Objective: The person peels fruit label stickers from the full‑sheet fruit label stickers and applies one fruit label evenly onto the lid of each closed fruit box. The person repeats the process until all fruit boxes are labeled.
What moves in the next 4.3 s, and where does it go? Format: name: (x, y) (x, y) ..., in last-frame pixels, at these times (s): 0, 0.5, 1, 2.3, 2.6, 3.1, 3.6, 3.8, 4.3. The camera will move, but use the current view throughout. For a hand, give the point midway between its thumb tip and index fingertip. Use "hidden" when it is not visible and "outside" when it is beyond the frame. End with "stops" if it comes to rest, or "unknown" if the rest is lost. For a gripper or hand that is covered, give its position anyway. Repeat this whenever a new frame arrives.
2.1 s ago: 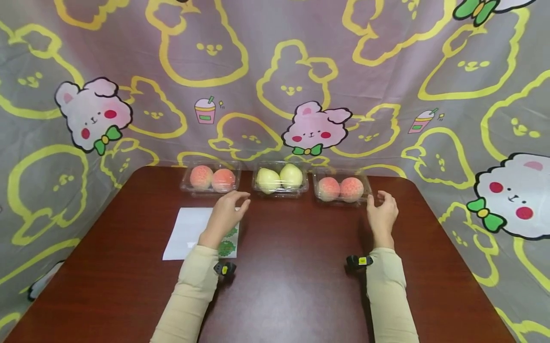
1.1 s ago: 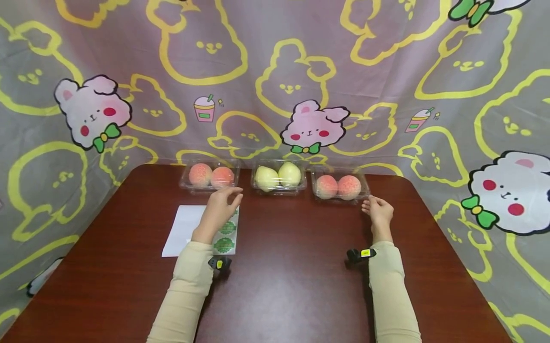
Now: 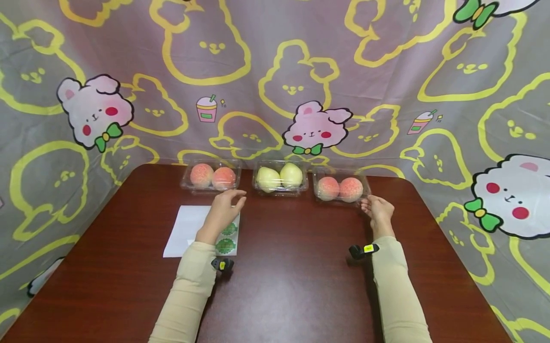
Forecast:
clear plastic box of two peaches: (340, 186) (341, 188) (342, 194) (343, 196) (343, 196) (344, 202) (344, 208) stops
left hand: (245, 195) (245, 196) (245, 196) (249, 198) (253, 200) (257, 202) (264, 205) (273, 210) (295, 222)
right hand: (368, 196) (369, 199) (372, 205) (372, 200) (374, 201) (374, 205) stops

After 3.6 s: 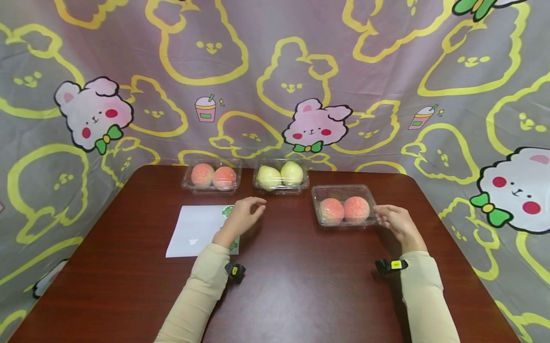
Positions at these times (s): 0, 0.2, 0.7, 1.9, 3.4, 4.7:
clear plastic box of two peaches: (345, 206) (345, 206) (345, 206) (345, 207) (335, 211) (317, 214)
left hand: (265, 205) (274, 210) (296, 221) (320, 217) (308, 222) (287, 223)
right hand: (374, 208) (374, 209) (377, 206) (374, 206) (365, 214) (347, 218)

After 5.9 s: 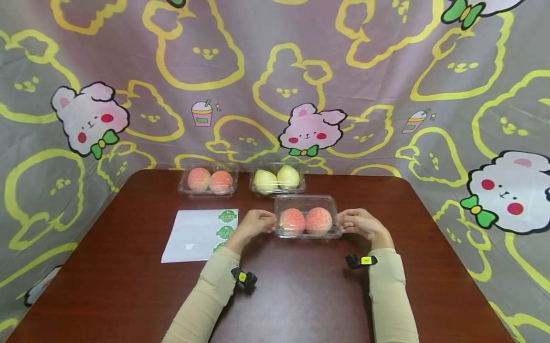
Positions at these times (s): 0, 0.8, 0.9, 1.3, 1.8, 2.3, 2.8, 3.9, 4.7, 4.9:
clear plastic box of two peaches: (307, 217) (293, 217) (293, 217) (289, 217) (286, 218) (282, 218) stops
left hand: (275, 219) (263, 218) (262, 218) (258, 219) (254, 220) (248, 220) (246, 217) (201, 206) (177, 218) (179, 219)
right hand: (337, 220) (324, 220) (324, 221) (319, 221) (317, 221) (312, 222) stops

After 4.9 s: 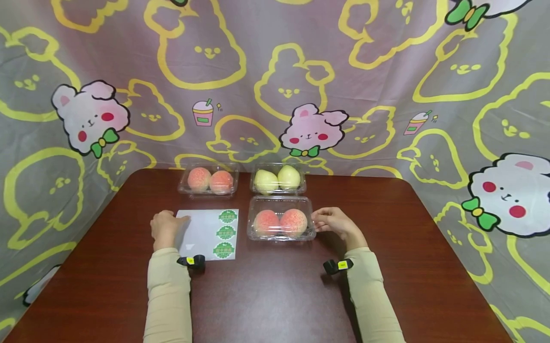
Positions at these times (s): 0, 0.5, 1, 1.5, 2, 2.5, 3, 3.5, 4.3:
white sticker sheet with green labels: (203, 234) (203, 234) (205, 232) (205, 230) (205, 223) (207, 214) (210, 201) (217, 191) (252, 194)
green fruit label sticker: (228, 216) (228, 216) (227, 215) (226, 214) (226, 207) (229, 199) (234, 187) (241, 173) (278, 177)
left hand: (179, 219) (182, 222) (183, 223) (182, 219) (181, 207) (182, 197) (184, 185) (188, 177) (226, 177)
right hand: (312, 219) (312, 219) (314, 217) (314, 216) (315, 214) (318, 209) (313, 207) (309, 202) (302, 191)

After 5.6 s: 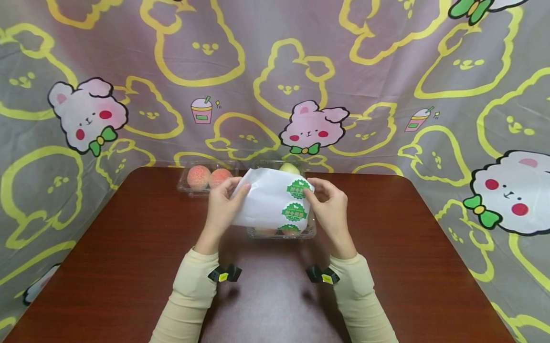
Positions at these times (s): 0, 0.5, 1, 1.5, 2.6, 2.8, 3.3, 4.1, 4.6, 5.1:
white sticker sheet with green labels: (271, 200) (271, 203) (272, 204) (273, 202) (272, 209) (273, 210) (271, 210) (264, 206) (259, 202) (243, 199)
green fruit label sticker: (299, 189) (300, 191) (300, 191) (300, 189) (302, 195) (301, 196) (300, 199) (296, 202) (298, 198) (299, 195)
left hand: (248, 184) (249, 184) (251, 185) (254, 186) (254, 188) (253, 188) (251, 188) (245, 185) (234, 181) (217, 178)
right hand: (305, 185) (306, 188) (309, 187) (311, 188) (312, 192) (312, 193) (310, 197) (307, 202) (309, 199) (310, 196)

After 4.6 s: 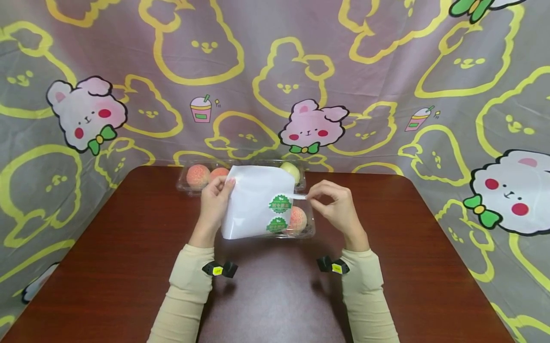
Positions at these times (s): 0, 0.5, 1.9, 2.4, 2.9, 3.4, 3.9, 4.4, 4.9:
white sticker sheet with green labels: (258, 201) (242, 198) (212, 215) (211, 223) stops
left hand: (233, 181) (217, 177) (192, 192) (189, 204) (187, 205) (186, 209) (183, 207) (187, 205) (208, 204)

